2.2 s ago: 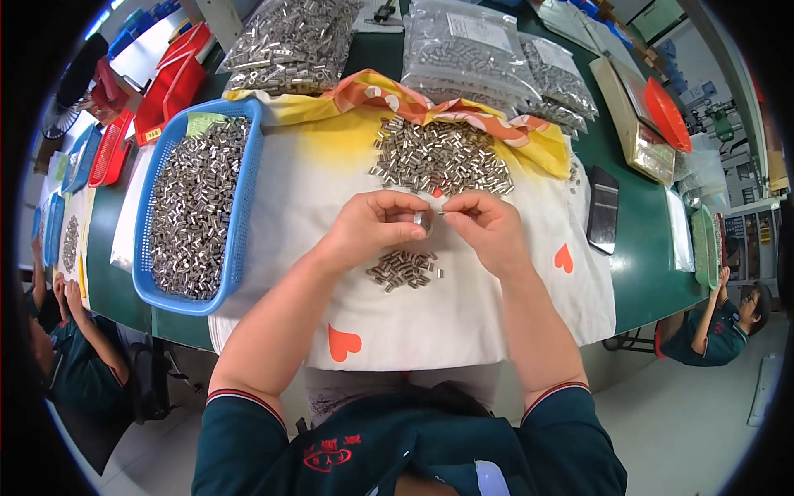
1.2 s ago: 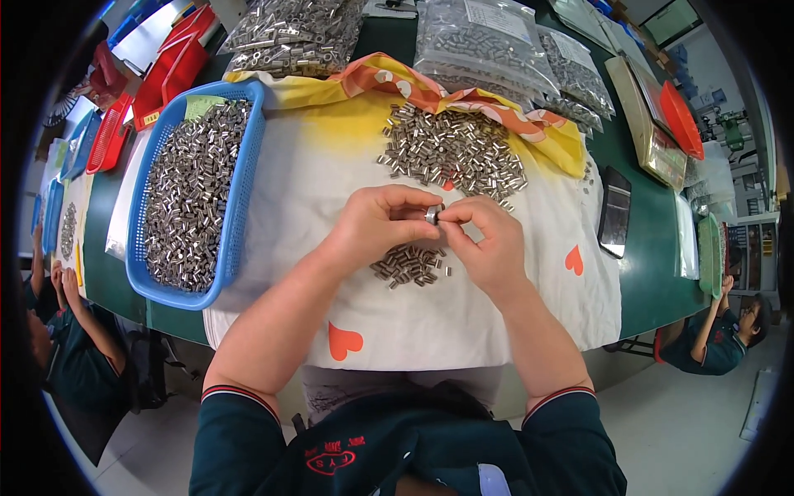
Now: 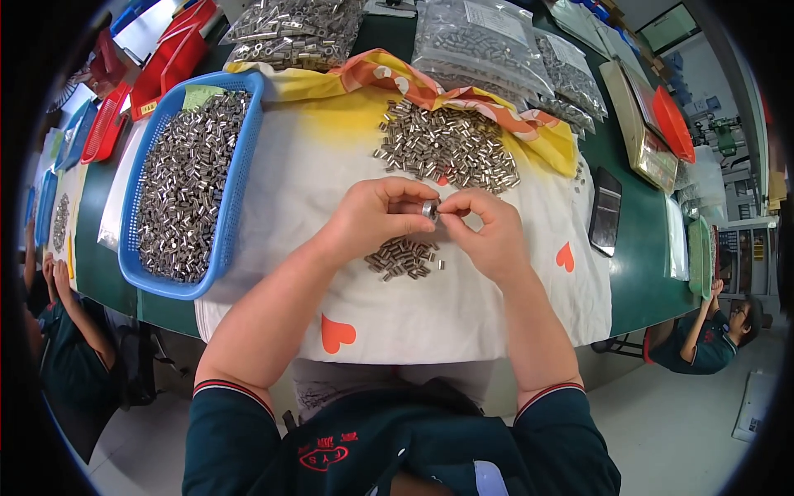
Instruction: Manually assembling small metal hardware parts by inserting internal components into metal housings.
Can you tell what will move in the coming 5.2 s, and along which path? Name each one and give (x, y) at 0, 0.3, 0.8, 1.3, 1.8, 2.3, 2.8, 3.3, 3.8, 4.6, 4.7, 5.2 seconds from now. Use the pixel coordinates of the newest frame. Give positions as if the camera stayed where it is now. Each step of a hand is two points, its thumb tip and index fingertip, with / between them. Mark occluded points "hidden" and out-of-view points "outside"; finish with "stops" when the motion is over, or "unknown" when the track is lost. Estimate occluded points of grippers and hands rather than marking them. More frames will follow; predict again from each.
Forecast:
round steel ring gauge: (429, 210) (431, 215) (432, 224) (430, 213) (429, 218) (431, 224) (430, 214) (428, 211) (436, 242) (433, 213) (432, 214) (438, 231)
small metal sleeve: hidden hidden (471, 200) (437, 215) (435, 219) hidden hidden hidden hidden hidden hidden hidden
small metal sleeve: hidden hidden hidden hidden hidden (473, 199) (440, 213) (433, 213) hidden hidden hidden hidden
small metal sleeve: hidden hidden hidden hidden hidden hidden hidden hidden (468, 187) (439, 216) (438, 216) hidden
left hand: (425, 225)/(432, 197) (428, 229)/(434, 204) (430, 239)/(439, 214) (429, 226)/(435, 201) (429, 232)/(435, 207) (430, 240)/(437, 216) (430, 226)/(435, 203) (426, 226)/(431, 202) (434, 258)/(440, 229) (431, 228)/(437, 203) (429, 227)/(434, 203) (435, 245)/(441, 219)
right hand: (447, 219)/(448, 212) (445, 222)/(448, 216) (475, 206)/(480, 202) (447, 223)/(448, 214) (444, 225)/(444, 216) (479, 205)/(478, 201) (451, 217)/(447, 210) (444, 220)/(446, 213) (477, 190)/(479, 184) (448, 224)/(449, 217) (445, 222)/(450, 216) (459, 198)/(465, 192)

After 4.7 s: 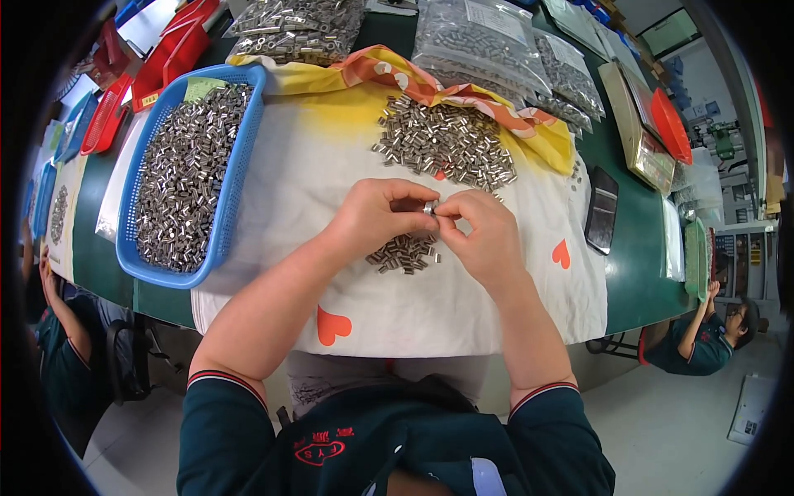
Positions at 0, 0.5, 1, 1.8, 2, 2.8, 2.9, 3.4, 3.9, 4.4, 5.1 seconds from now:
round steel ring gauge: (429, 208) (435, 225) (429, 212) (427, 212) (432, 220) (428, 205) (429, 203) (430, 215) (430, 223) (427, 204) (432, 215)
small metal sleeve: hidden (456, 180) (450, 195) (433, 215) hidden hidden hidden hidden hidden hidden hidden
small metal sleeve: hidden hidden hidden hidden (458, 180) (436, 206) (434, 206) hidden hidden hidden hidden
left hand: (425, 221)/(431, 198) (432, 239)/(438, 214) (428, 227)/(433, 205) (425, 225)/(432, 203) (431, 233)/(434, 208) (428, 218)/(431, 195) (430, 219)/(432, 197) (427, 229)/(431, 204) (426, 240)/(435, 216) (428, 217)/(432, 194) (428, 231)/(436, 208)
right hand: (442, 217)/(446, 210) (456, 194)/(462, 188) (459, 202)/(460, 197) (441, 223)/(442, 212) (457, 191)/(458, 181) (443, 216)/(444, 207) (442, 214)/(442, 205) (446, 196)/(449, 182) (449, 191)/(449, 183) (443, 216)/(443, 208) (464, 183)/(464, 178)

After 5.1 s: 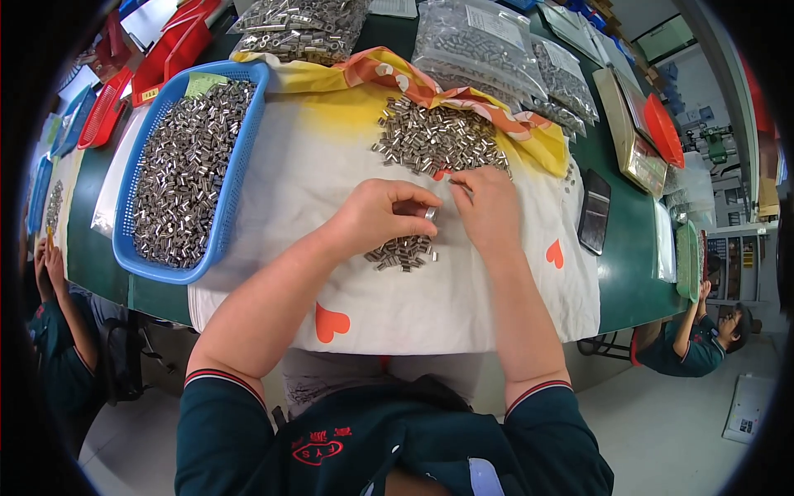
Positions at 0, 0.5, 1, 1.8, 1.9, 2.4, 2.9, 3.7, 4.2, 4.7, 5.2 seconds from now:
small metal sleeve: (452, 182) (436, 201) (430, 204) hidden hidden hidden hidden hidden hidden hidden hidden
small metal sleeve: hidden hidden hidden (450, 194) (443, 198) (430, 207) hidden hidden hidden hidden hidden
left hand: (426, 230)/(433, 208) (425, 212)/(430, 187) (428, 217)/(428, 195) (421, 222)/(430, 197) (423, 215)/(430, 191) (426, 218)/(427, 192) (429, 233)/(437, 208) (422, 235)/(432, 209) (425, 233)/(432, 210) (413, 229)/(419, 206) (414, 228)/(424, 206)
right hand: (461, 184)/(461, 179) (444, 211)/(444, 203) (444, 210)/(444, 202) (457, 199)/(457, 195) (451, 208)/(449, 199) (439, 215)/(440, 209) (478, 186)/(479, 181) (471, 196)/(471, 193) (473, 197)/(470, 198) (465, 200)/(463, 201) (460, 196)/(462, 194)

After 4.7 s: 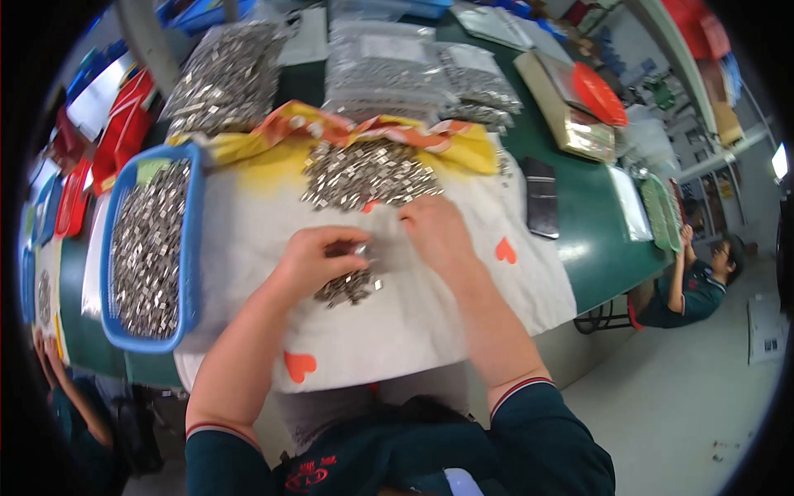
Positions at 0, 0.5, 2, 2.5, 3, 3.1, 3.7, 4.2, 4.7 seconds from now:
round steel ring gauge: (362, 250) (361, 248) (369, 245) (378, 262) (363, 238) (365, 238) (366, 240) (382, 265) (382, 280)
small metal sleeve: hidden hidden hidden (399, 206) (373, 232) (372, 238) (371, 242) hidden hidden
left hand: (362, 262)/(364, 239) (363, 261)/(367, 237) (370, 258)/(373, 234) (374, 279)/(380, 254) (360, 248)/(361, 226) (363, 249)/(366, 228) (367, 250)/(369, 230) (380, 282)/(384, 257) (378, 296)/(385, 272)
right hand: (408, 222)/(408, 223) (402, 220)/(403, 217) (387, 248)/(382, 239) (404, 211)/(408, 206) (386, 231)/(385, 224) (380, 241)/(379, 234) (382, 244)/(384, 238) (378, 188)/(377, 170) (360, 193)/(358, 184)

